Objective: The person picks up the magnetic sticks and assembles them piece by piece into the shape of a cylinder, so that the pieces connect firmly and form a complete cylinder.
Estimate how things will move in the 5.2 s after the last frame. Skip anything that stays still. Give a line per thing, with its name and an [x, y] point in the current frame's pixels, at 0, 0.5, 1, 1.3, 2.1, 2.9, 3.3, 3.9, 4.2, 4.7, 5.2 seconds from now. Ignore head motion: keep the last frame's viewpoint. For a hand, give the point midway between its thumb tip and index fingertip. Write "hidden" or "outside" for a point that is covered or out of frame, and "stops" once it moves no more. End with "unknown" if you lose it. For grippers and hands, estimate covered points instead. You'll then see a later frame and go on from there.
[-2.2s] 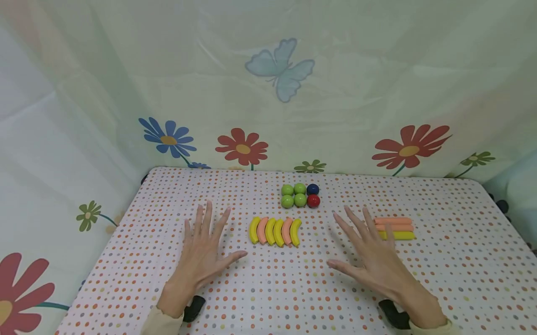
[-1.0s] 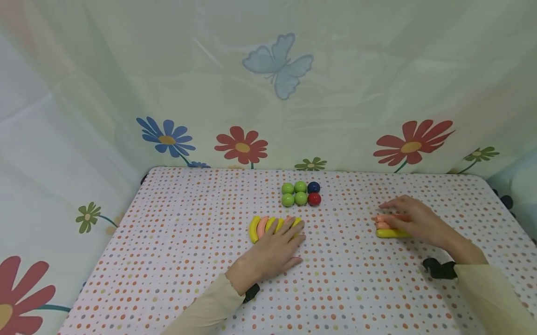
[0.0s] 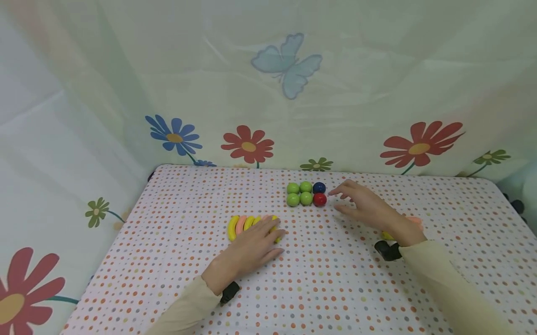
red ball: [320, 199] [318, 200] [322, 208] [321, 216] [323, 230] [306, 233] [306, 234] [313, 232] [332, 228] [345, 229] [343, 225]
yellow curved stick: [276, 226] [282, 227] [290, 236] [291, 237] [291, 236] [291, 236] [292, 236] [294, 235] [311, 229] [323, 228] [323, 220]
green ball: [293, 199] [293, 199] [293, 199] [293, 199] [293, 199] [293, 199] [293, 199] [293, 199] [290, 201] [293, 206] [297, 220]
left hand: [296, 241] [303, 239] [302, 238] [302, 238] [303, 237] [303, 238] [303, 238] [305, 234] [302, 204] [305, 205] [312, 222]
right hand: [344, 202] [331, 203] [330, 209] [327, 219] [327, 235] [313, 239] [312, 239] [320, 237] [336, 232] [349, 232] [346, 227]

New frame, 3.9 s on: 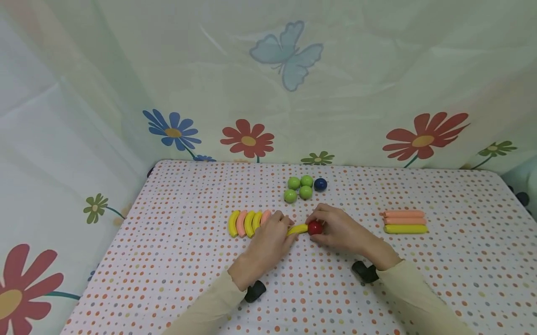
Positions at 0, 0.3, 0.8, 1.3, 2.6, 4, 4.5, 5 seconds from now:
red ball: [315, 227] [333, 223] [346, 223] [345, 220] [339, 225] [351, 240] [340, 244] [338, 246]
yellow curved stick: [295, 230] [312, 224] [324, 223] [325, 215] [320, 217] [339, 219] [327, 224] [325, 225]
green ball: [290, 196] [291, 196] [294, 201] [298, 216] [301, 218] [320, 213] [308, 219] [306, 222]
pink curved stick: [266, 217] [266, 217] [266, 217] [266, 217] [266, 217] [281, 222] [290, 224] [290, 226]
left hand: [306, 230] [303, 199] [306, 200] [313, 217] [318, 219] [297, 220] [308, 223] [307, 226]
right hand: [321, 232] [338, 227] [351, 227] [348, 222] [340, 223] [351, 222] [338, 227] [337, 228]

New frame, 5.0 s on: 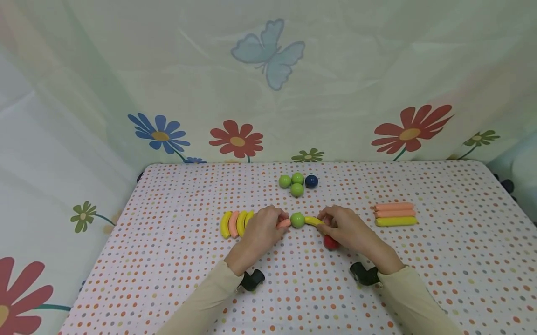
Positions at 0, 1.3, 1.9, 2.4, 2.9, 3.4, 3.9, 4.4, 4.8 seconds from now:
red ball: [331, 242] [350, 249] [351, 248] [349, 251] [337, 257] [337, 258] [331, 262] stops
yellow curved stick: [317, 222] [336, 226] [336, 227] [333, 227] [337, 239] [337, 241] [333, 245] stops
green ball: [298, 220] [316, 223] [317, 224] [316, 224] [318, 220] [321, 220] [317, 223] stops
pink curved stick: [283, 224] [296, 230] [297, 230] [296, 230] [298, 218] stops
green ball: [297, 190] [296, 186] [289, 210] [282, 231] stops
left hand: [300, 224] [314, 193] [310, 213] [299, 233] stops
right hand: [329, 224] [346, 228] [347, 228] [330, 225] [326, 223] [329, 224] [326, 227] stops

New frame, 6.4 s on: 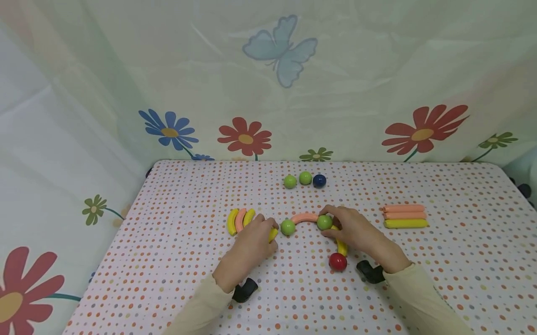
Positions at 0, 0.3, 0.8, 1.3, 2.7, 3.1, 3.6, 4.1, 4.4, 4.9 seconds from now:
red ball: [337, 262] [337, 262] [337, 262] [337, 263] [288, 255] stops
yellow curved stick: [341, 246] [341, 246] [341, 246] [340, 242] [302, 262] [300, 260] [308, 262] stops
green ball: [325, 222] [324, 222] [324, 222] [323, 222] [326, 239] [326, 242] stops
pink curved stick: [305, 218] [305, 217] [305, 217] [305, 217] [315, 222] [315, 223] hidden hidden hidden hidden
green ball: [288, 227] [288, 227] [288, 227] [288, 227] [294, 217] stops
left hand: [286, 236] [291, 244] [292, 239] [294, 239] [298, 227] stops
right hand: [332, 226] [332, 226] [332, 225] [335, 243] [298, 260] [294, 259] [299, 238] [304, 221] stops

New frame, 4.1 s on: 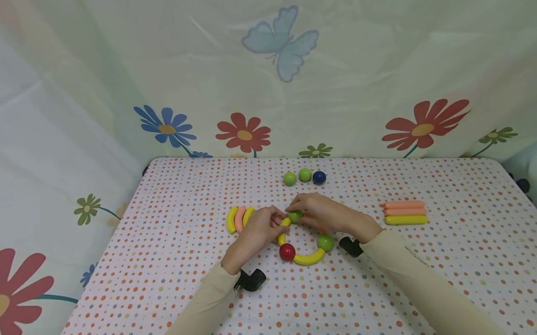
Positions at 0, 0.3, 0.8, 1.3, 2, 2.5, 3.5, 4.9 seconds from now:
pink straight stick: [404, 205] [404, 205] [404, 205] [404, 205] [404, 205] [404, 205] [402, 205] [300, 198]
right hand: [305, 218] [304, 219] [305, 220] [334, 242] [334, 251] [333, 253] [408, 202] [312, 197]

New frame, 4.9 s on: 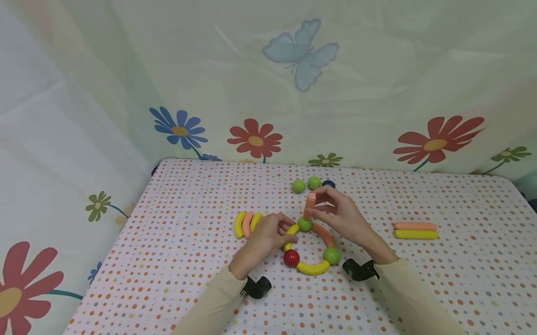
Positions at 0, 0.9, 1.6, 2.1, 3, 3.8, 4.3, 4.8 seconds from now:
pink straight stick: [415, 226] [415, 226] [415, 225] [402, 219] [340, 243] stops
right hand: [321, 205] [332, 206] [425, 225] [412, 221] [350, 246] [401, 233] [420, 237] [413, 233]

